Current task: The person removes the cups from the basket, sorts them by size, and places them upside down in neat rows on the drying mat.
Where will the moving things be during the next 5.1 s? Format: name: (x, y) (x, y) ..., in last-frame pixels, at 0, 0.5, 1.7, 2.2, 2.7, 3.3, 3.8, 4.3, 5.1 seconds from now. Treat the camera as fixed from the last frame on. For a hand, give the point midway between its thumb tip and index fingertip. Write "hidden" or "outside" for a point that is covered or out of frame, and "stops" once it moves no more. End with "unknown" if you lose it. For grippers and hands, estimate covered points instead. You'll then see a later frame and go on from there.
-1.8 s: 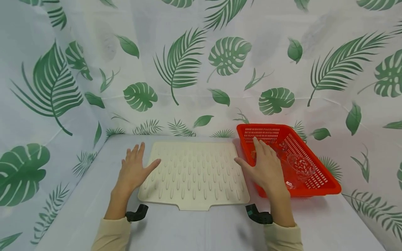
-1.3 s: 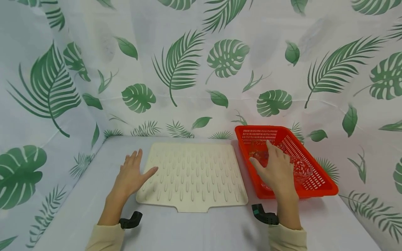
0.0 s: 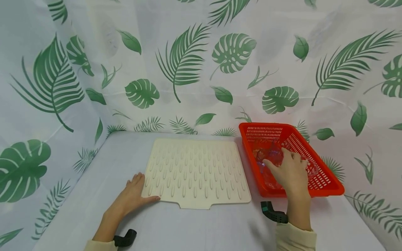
pink translucent cup: (269, 172) (269, 172) (273, 169) (273, 168) (274, 162) (275, 153) (263, 152) (250, 154) (235, 158)
right hand: (280, 156) (277, 158) (277, 167) (277, 165) (282, 153) (283, 143) (271, 144) (256, 146) (239, 150)

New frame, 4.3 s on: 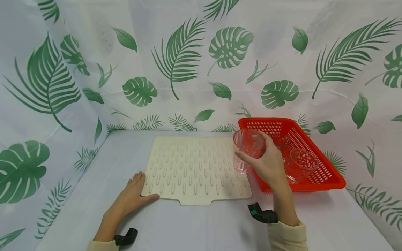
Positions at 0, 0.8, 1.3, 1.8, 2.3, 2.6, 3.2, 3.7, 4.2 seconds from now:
pink translucent cup: (247, 150) (232, 154) (224, 157) (211, 164) (205, 166) (204, 167) (201, 168) (198, 167) (194, 162)
right hand: (255, 141) (238, 146) (231, 150) (216, 158) (209, 162) (209, 162) (207, 165) (208, 163) (217, 157)

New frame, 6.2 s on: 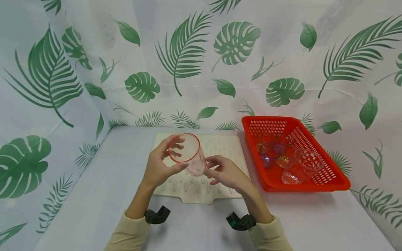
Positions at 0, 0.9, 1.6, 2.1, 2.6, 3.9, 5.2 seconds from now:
pink translucent cup: (189, 155) (189, 154) (194, 152) (195, 154) (195, 155) (198, 163) (170, 133)
left hand: (191, 149) (184, 147) (178, 152) (185, 159) (190, 163) (176, 169) (158, 180)
right hand: (211, 165) (206, 168) (220, 155) (224, 148) (221, 145) (209, 148) (179, 121)

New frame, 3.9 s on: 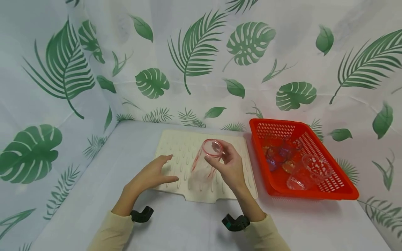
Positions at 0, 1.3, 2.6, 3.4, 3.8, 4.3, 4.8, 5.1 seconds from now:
pink translucent cup: (207, 162) (179, 131) stops
left hand: (183, 167) (164, 177) unknown
right hand: (217, 148) (187, 119) (184, 119) (184, 115) (188, 121) (199, 135) (215, 141) (235, 138)

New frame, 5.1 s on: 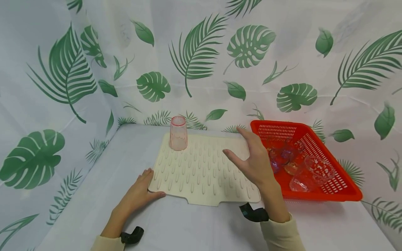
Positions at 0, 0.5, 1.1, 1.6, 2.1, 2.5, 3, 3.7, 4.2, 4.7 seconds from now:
clear plastic cup: (312, 174) (312, 174) (312, 174) (312, 174) (312, 174) (312, 174) (311, 175) (312, 174) (312, 167) (312, 157)
right hand: (237, 140) (271, 135) (312, 136) (324, 145) (318, 153) (320, 159) (322, 165) (321, 166) (327, 159) (326, 147)

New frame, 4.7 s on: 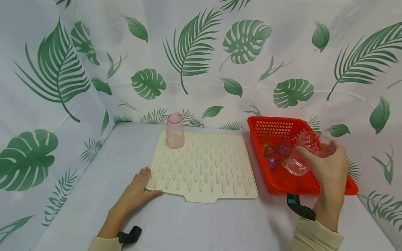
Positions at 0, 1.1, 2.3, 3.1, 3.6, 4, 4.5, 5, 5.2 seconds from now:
clear plastic cup: (307, 153) (286, 143) (256, 144) (236, 147) (223, 152) (218, 155) (214, 159) (212, 163) (212, 164)
left hand: (163, 179) (163, 179) (163, 179) (171, 171) (200, 156) (212, 150) (217, 152) stops
right hand: (322, 143) (300, 130) (263, 132) (243, 137) (230, 144) (225, 147) (222, 151) (220, 153) (219, 153)

